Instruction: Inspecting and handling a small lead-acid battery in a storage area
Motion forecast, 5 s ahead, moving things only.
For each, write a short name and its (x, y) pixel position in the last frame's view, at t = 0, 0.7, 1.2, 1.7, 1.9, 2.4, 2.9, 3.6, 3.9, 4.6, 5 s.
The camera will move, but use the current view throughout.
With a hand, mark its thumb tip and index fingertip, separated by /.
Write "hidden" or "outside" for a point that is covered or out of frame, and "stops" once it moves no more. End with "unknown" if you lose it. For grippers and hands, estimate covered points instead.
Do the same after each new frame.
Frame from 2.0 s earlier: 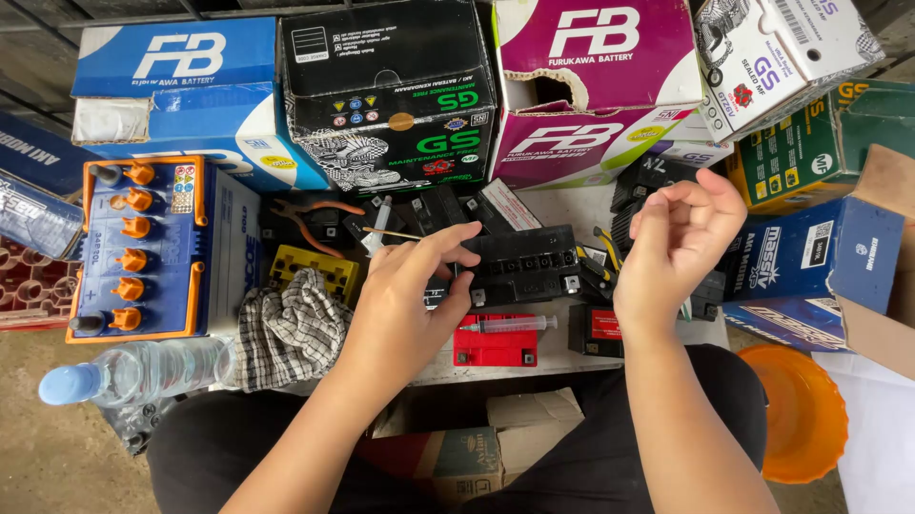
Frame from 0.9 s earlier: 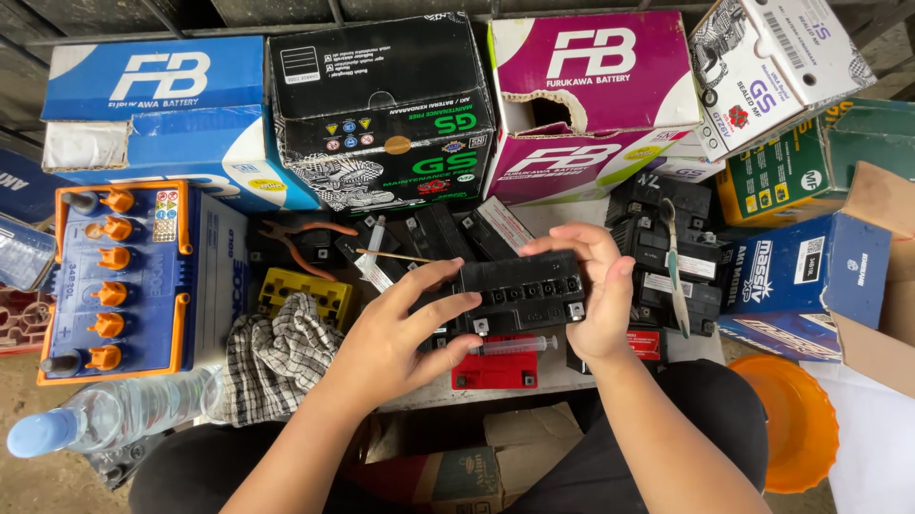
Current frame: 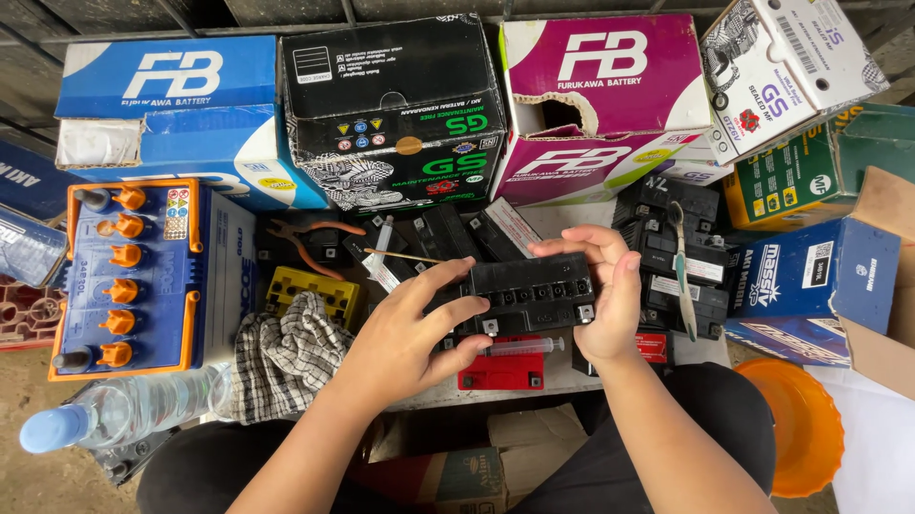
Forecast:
tiny black rubber cell cap: hidden hidden hidden hidden hidden hidden (458, 282) (513, 290) hidden hidden hidden
left hand: (484, 338)/(486, 302) (449, 327)/(462, 283) (381, 318)/(389, 300) (385, 321)/(391, 306) (391, 324)/(393, 312) (383, 314)/(385, 305) (452, 294)/(451, 279) (507, 300)/(504, 283) (477, 280)/(494, 273) (498, 300)/(507, 292) (505, 301)/(517, 287)
right hand: (646, 256)/(569, 239) (656, 251)/(571, 231) (656, 243)/(577, 228) (651, 240)/(578, 227) (648, 240)/(576, 228) (646, 239)/(575, 229) (640, 235)/(567, 228) (629, 233)/(564, 228) (628, 232)/(564, 228) (627, 235)/(564, 228) (618, 236)/(562, 230)

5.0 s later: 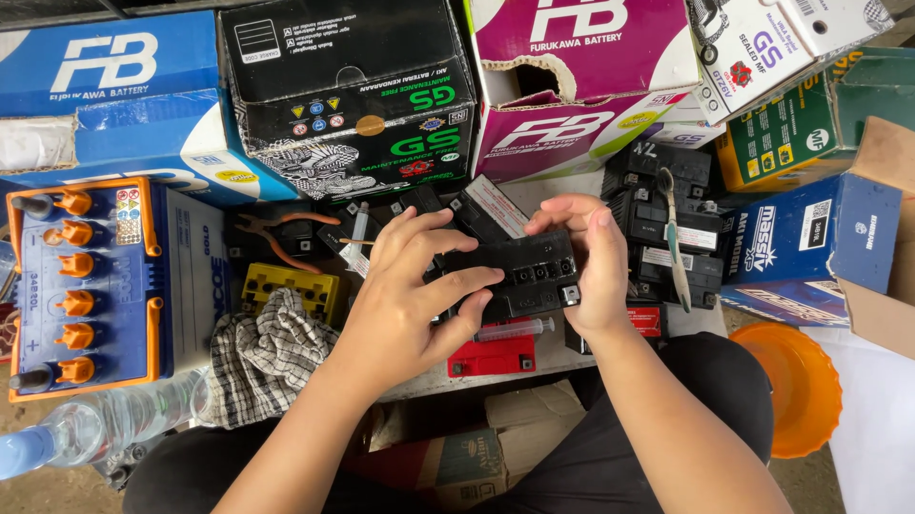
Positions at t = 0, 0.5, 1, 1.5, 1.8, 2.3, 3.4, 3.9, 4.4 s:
left hand: (486, 292)/(498, 277) (495, 281)/(498, 270) (485, 288)/(492, 279) (478, 292)/(491, 280) (485, 285)/(489, 277) (481, 289)/(494, 280) (449, 289)/(477, 289) (449, 291)/(470, 288) (472, 303)/(475, 290)

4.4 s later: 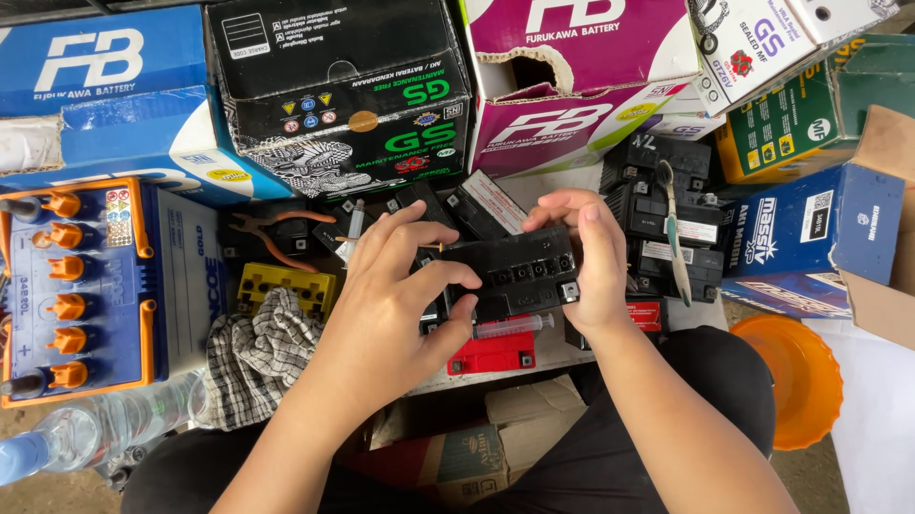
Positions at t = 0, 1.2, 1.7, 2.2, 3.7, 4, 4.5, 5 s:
left hand: (468, 300)/(471, 287) (478, 286)/(478, 280) (479, 287)/(482, 280) (477, 285)/(477, 279) (469, 290)/(480, 285) (458, 287)/(480, 284) (479, 289)/(481, 278) (475, 276)/(479, 276)

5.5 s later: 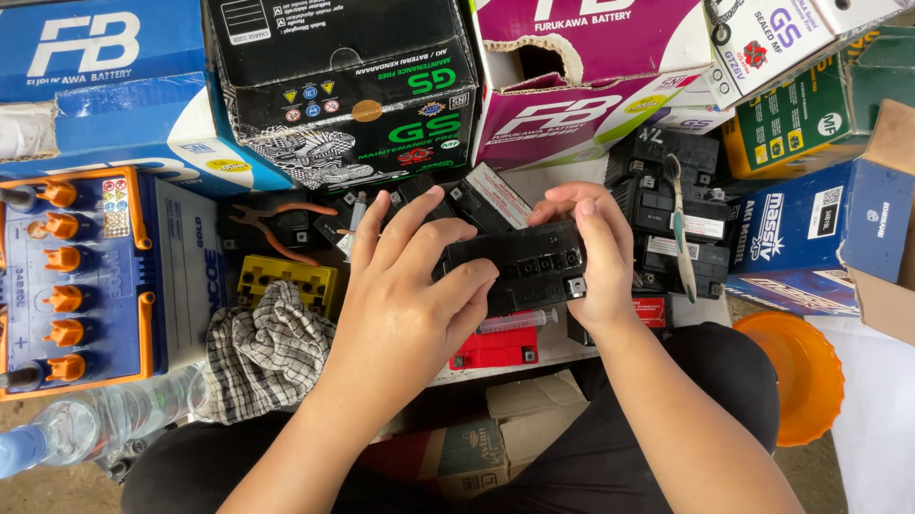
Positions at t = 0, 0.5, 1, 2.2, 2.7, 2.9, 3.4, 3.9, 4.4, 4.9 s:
left hand: (480, 271)/(484, 277) (482, 296)/(487, 282) (472, 281)/(483, 276) (480, 268)/(480, 277) (474, 287)/(484, 285) (472, 290)/(484, 285) (466, 274)/(482, 287) (435, 272)/(457, 246) (377, 315)/(389, 286) (374, 304)/(388, 277)

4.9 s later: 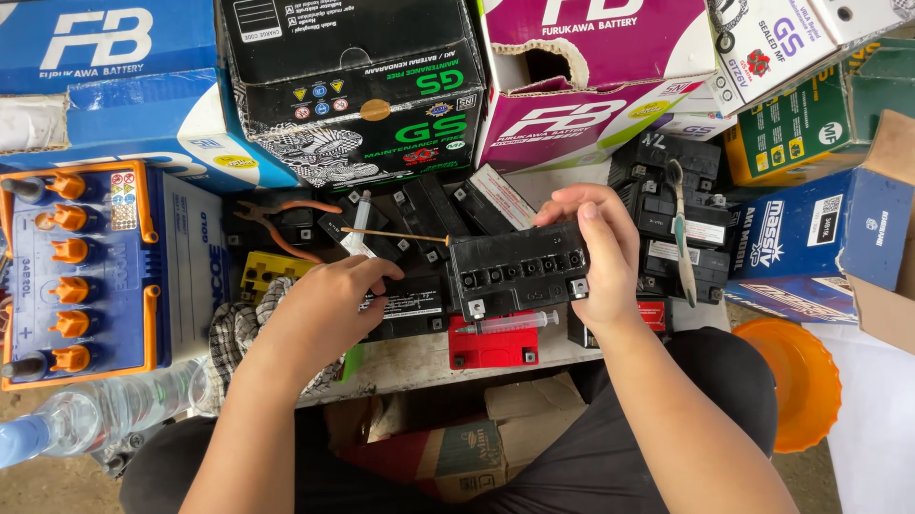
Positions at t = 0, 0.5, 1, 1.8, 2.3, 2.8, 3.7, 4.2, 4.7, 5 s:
tiny black rubber cell cap: hidden hidden (487, 328) (507, 320) (545, 263) (525, 264) (508, 273) hidden hidden hidden
left hand: (378, 303)/(393, 276) (414, 279)/(413, 260) (474, 331)/(467, 305) (481, 328)/(477, 305) (500, 317)/(492, 252) (498, 319)/(488, 251) (499, 320)/(490, 258) stops
right hand: (587, 207)/(558, 199) (611, 212)/(592, 190) (498, 342)/(505, 326) (515, 321)/(521, 312) (548, 260)/(554, 257) (527, 263)/(527, 257) (530, 269)/(509, 265) (535, 278)/(509, 270) (552, 274)/(516, 270) (554, 277)/(513, 274)

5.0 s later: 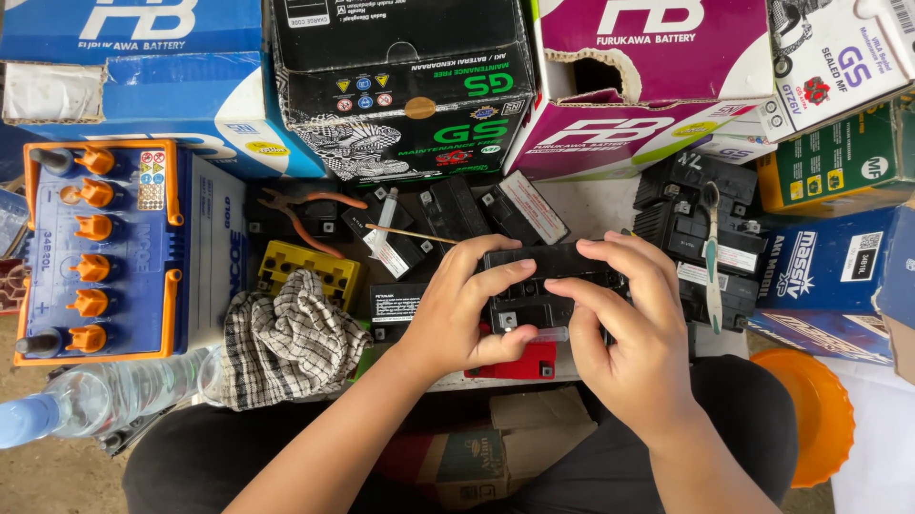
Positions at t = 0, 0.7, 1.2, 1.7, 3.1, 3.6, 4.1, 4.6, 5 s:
left hand: (533, 329)/(530, 266) (539, 342)/(525, 252) (405, 291)/(422, 284) (412, 300)/(418, 289) (505, 350)/(513, 335) (500, 323)/(507, 282) stops
right hand: (595, 288)/(553, 281) (554, 309)/(552, 281) (576, 312)/(555, 288) (619, 293)/(587, 269) (551, 331)/(554, 320) (596, 274)/(590, 272) (591, 285)/(580, 276) (594, 291)/(577, 281) (607, 287)/(588, 272)

